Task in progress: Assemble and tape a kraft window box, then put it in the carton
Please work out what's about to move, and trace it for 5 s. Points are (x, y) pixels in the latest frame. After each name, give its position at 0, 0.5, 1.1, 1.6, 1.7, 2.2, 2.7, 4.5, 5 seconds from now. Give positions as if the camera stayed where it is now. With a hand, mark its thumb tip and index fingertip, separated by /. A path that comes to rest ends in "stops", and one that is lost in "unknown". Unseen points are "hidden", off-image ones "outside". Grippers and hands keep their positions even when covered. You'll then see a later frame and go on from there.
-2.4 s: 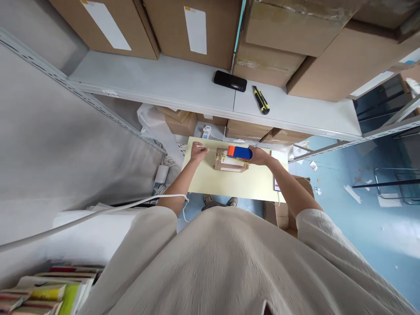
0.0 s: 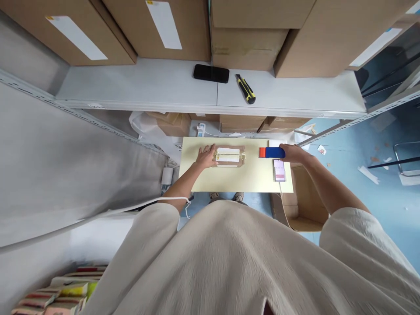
blue and orange tape dispenser: (272, 152) (259, 155) (251, 155) (251, 155) (249, 156) (253, 156) (258, 148) (264, 166) (264, 167)
left hand: (219, 164)/(216, 143) (220, 165)/(216, 144) (218, 164)/(218, 145) (219, 164)/(218, 145) (219, 164)/(218, 145) (219, 165)/(218, 144) (216, 152)/(212, 139) (242, 157)/(244, 156) (258, 157)/(252, 152)
right hand: (281, 159)/(278, 152) (271, 162)/(266, 155) (262, 160)/(257, 152) (261, 161)/(257, 153) (260, 162)/(256, 153) (258, 165)/(260, 157) (256, 151)/(261, 154) (260, 176)/(264, 172) (263, 180)/(264, 172)

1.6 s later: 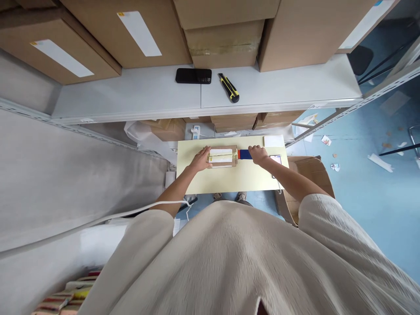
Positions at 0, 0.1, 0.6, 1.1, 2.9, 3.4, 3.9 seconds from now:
blue and orange tape dispenser: (245, 154) (243, 154) (247, 154) (251, 146) (257, 164) stops
left hand: (213, 166)/(211, 146) (213, 165)/(211, 146) (214, 166)/(210, 146) (209, 154)/(205, 141) (235, 157)/(237, 156) (250, 156)/(244, 152) (242, 152)/(238, 141)
right hand: (256, 160)/(251, 151) (255, 160)/(250, 151) (253, 164)/(255, 155) (249, 149)/(255, 152) (253, 175)/(258, 170) stops

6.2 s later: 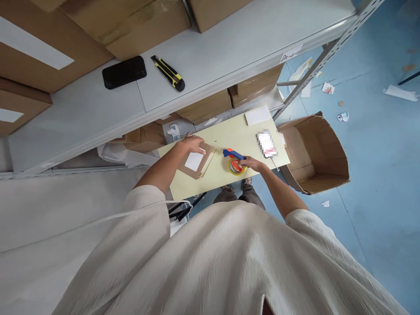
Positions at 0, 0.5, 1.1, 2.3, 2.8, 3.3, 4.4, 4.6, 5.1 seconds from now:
small kraft cardboard box: (196, 160) (192, 157) (205, 158) (195, 153) (200, 158) (200, 157) (193, 157) stops
blue and orange tape dispenser: (235, 161) (241, 155) (239, 153) (244, 154) (231, 158) (233, 154) (235, 152) (231, 161) (233, 163)
left hand: (205, 155)/(204, 147) (194, 146)/(186, 146) (208, 158)/(206, 139) (201, 148)/(182, 142) (206, 147)/(194, 135) (212, 149)/(207, 138) (197, 141)/(187, 140) (195, 139)/(187, 140) (199, 147)/(197, 138)
right hand: (237, 165)/(238, 163) (243, 158)/(245, 157) (242, 156)/(244, 155) (245, 157)/(247, 156) (232, 161)/(234, 159) (233, 158)/(235, 157) (239, 156)/(240, 154) (233, 165)/(235, 162) (236, 167)/(235, 164)

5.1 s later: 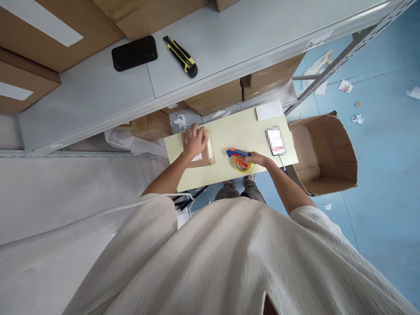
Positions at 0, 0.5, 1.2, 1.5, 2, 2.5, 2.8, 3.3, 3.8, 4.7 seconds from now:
blue and orange tape dispenser: (240, 158) (241, 151) (260, 154) (249, 156) (234, 158) (239, 159) (241, 159) (235, 156) (232, 151) (252, 142)
left hand: (206, 139)/(204, 129) (209, 146)/(210, 136) (207, 138)/(203, 131) (206, 131)/(201, 125) stops
right hand: (243, 162)/(242, 160) (243, 156)/(243, 154) (263, 157)/(263, 156) (251, 160)/(252, 158) (238, 163)/(238, 160) unknown

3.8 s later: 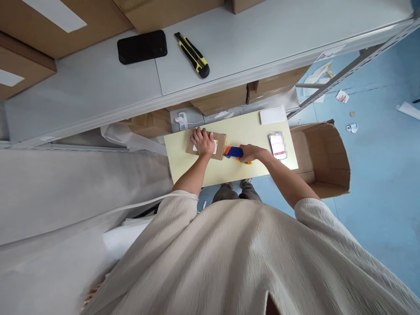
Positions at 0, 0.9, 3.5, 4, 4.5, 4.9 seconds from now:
small kraft cardboard box: (206, 144) (206, 143) (213, 149) (213, 149) (207, 148) (207, 148)
blue and orange tape dispenser: (234, 153) (254, 146) (241, 44) stops
left hand: (210, 133)/(205, 129) (210, 132)/(205, 127) (198, 156)/(193, 150) (197, 156)/(190, 147) (216, 147)/(218, 138) (249, 143)/(251, 140)
right hand: (243, 164)/(241, 155) (256, 146)/(259, 149) (222, 145)/(228, 144) (227, 144)/(231, 140) (263, 136)/(263, 135) (281, 129)/(280, 128)

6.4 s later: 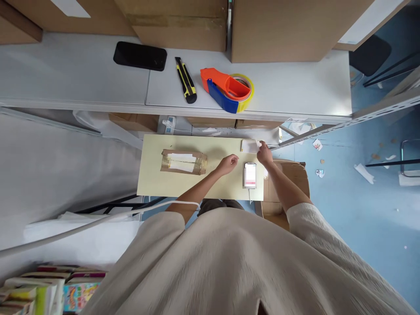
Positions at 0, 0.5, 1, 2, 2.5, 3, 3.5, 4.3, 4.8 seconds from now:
white label sheet: (254, 146) (272, 143) (272, 144) (261, 151) (273, 158) (256, 156) (190, 166) (147, 186) (157, 182)
left hand: (237, 162)/(239, 161) (254, 151)/(256, 150) (254, 143)/(256, 144) (254, 142)/(257, 145) (252, 139)/(255, 138) (249, 152)/(244, 154) (192, 161)/(192, 164) (139, 179)/(150, 176) (156, 175)/(160, 176)
right hand: (257, 151)/(258, 143) (271, 143)/(272, 149) (271, 147)/(274, 147) (265, 144)/(262, 146) (279, 144)/(277, 148) (258, 143)/(257, 146) (189, 162)/(195, 160) (136, 181)/(147, 178) (152, 175)/(161, 175)

